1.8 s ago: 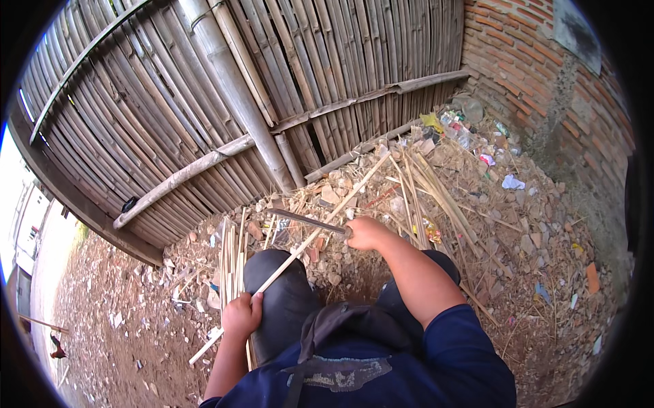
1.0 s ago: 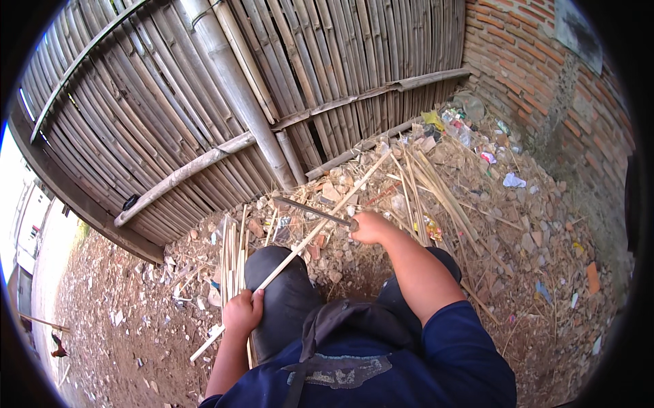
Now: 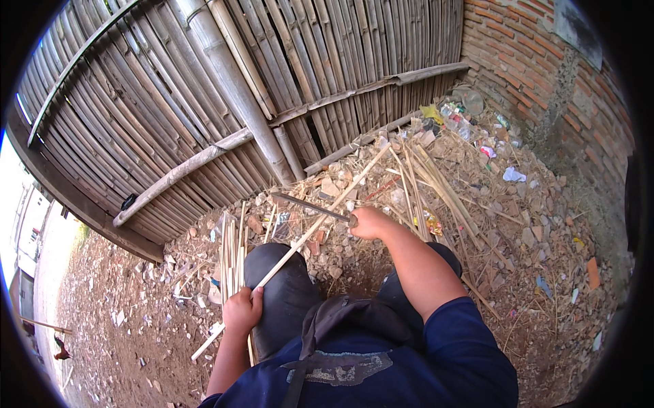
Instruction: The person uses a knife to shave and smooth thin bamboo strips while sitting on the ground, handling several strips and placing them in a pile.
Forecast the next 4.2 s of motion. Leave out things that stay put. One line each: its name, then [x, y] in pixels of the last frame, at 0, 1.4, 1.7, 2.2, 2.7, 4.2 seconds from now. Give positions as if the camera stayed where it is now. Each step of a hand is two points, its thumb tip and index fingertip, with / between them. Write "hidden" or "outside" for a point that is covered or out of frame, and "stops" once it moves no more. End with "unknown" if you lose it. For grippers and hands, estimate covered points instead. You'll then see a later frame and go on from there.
long-bladed knife: [318, 208] [314, 207] [315, 207] [315, 207] [314, 206] [337, 189]
right hand: [351, 232]/[355, 224] [349, 234]/[353, 225] [348, 234]/[352, 224] [348, 234]/[353, 225] [347, 234]/[352, 224] [364, 220]/[365, 212]

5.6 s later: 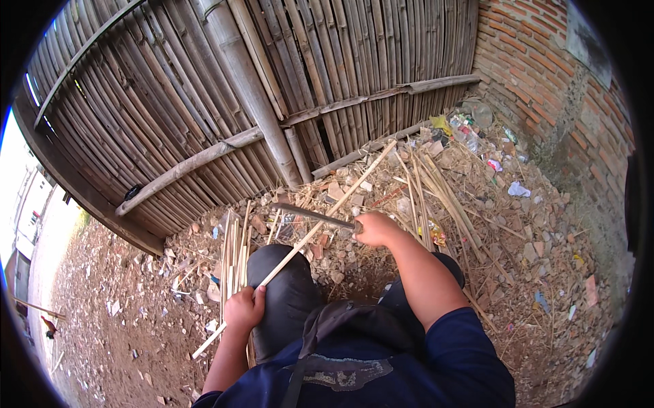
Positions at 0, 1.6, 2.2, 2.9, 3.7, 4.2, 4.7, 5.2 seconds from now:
long-bladed knife: [319, 216] [329, 200] [328, 200] [329, 199] [328, 199] [328, 198] [328, 198] [317, 216]

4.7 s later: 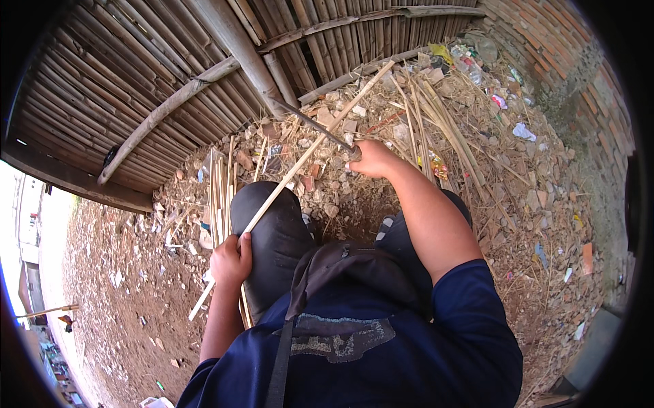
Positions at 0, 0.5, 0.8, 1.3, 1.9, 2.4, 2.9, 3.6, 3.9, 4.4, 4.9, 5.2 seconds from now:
long-bladed knife: [316, 125] [303, 146] [307, 144] [306, 150] [294, 174] [303, 167] [296, 176] [317, 141] [294, 170] [303, 164] [316, 149] [311, 143]
long thin bamboo strip: [285, 182] [283, 183] [283, 182] [285, 182] [282, 182] [285, 180] [287, 180] [288, 192] [289, 189] [286, 196] [289, 194] [291, 186]
left hand: [247, 234]/[238, 253] [247, 235]/[238, 253] [248, 235]/[238, 252] [248, 235]/[238, 252] [248, 237]/[238, 254] [248, 235]/[238, 253] [249, 236]/[238, 253] [246, 248]/[236, 265] [247, 246]/[237, 263] stops
right hand: [348, 168]/[356, 155] [350, 169]/[352, 160] [353, 168]/[353, 158] [356, 170]/[356, 164] [351, 179]/[349, 174] [357, 178]/[359, 168] [353, 183]/[355, 177] [362, 168]/[362, 162] [350, 182]/[347, 174] [354, 183]/[357, 175] [359, 173]/[360, 162] [354, 174]/[357, 163]

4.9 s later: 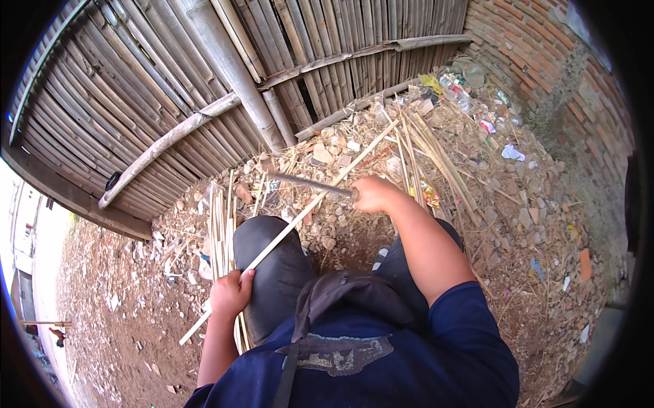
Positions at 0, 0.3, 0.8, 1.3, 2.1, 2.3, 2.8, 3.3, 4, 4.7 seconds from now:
long-bladed knife: [315, 185] [310, 179] [301, 196] [296, 201] [301, 189] [315, 174] [304, 187] [310, 179] [295, 201] [298, 191]
right hand: [356, 207]/[356, 196] [350, 207]/[353, 197] [349, 213]/[350, 203] [352, 211]/[346, 206] [349, 208]/[347, 200] [355, 201]/[356, 191] [349, 208]/[348, 196] [351, 205]/[351, 193] [349, 212]/[345, 206] [349, 210]/[346, 202]

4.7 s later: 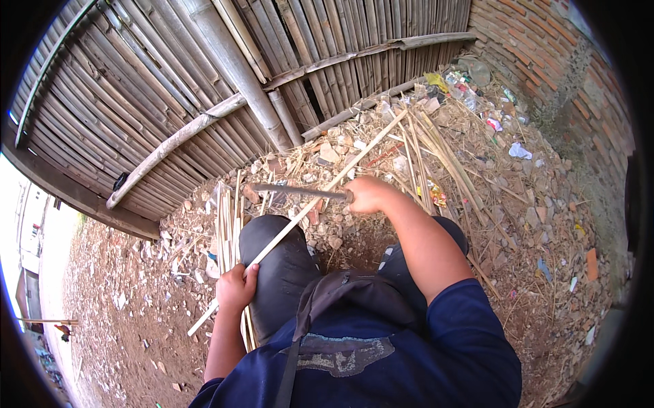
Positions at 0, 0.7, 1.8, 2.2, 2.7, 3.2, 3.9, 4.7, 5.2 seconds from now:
long-bladed knife: [304, 191] [324, 165] [302, 199] [301, 197] [304, 191] [313, 182] [307, 199] [313, 188] [329, 165]
right hand: [354, 209]/[351, 201] [366, 195]/[363, 188] [357, 208]/[349, 204] [355, 209]/[350, 203] [356, 208]/[351, 203] [360, 204]/[354, 197] [361, 210]/[358, 209] [361, 206]/[356, 203] [369, 196]/[366, 188]

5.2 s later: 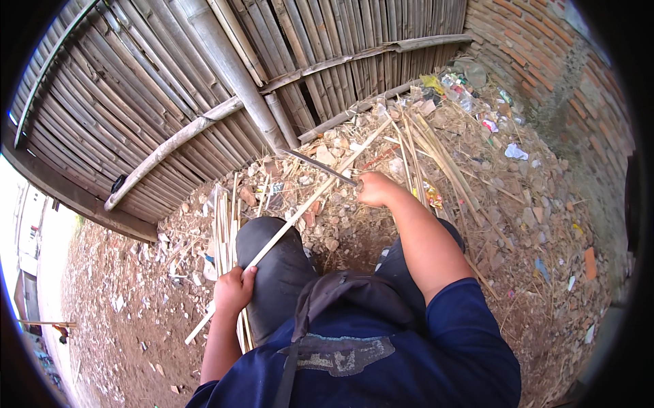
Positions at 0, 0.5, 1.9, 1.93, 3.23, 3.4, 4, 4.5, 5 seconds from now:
long-bladed knife: [324, 167] [300, 195] [317, 171] [317, 170] [317, 170] [317, 170] [317, 169] [318, 168] [303, 185]
right hand: [363, 197]/[360, 189] [350, 210]/[344, 205] [358, 201]/[356, 187] [358, 201]/[356, 187] [358, 201]/[358, 189] [356, 201]/[357, 188] [357, 200]/[357, 190] [354, 203]/[356, 190] [350, 207]/[347, 199]

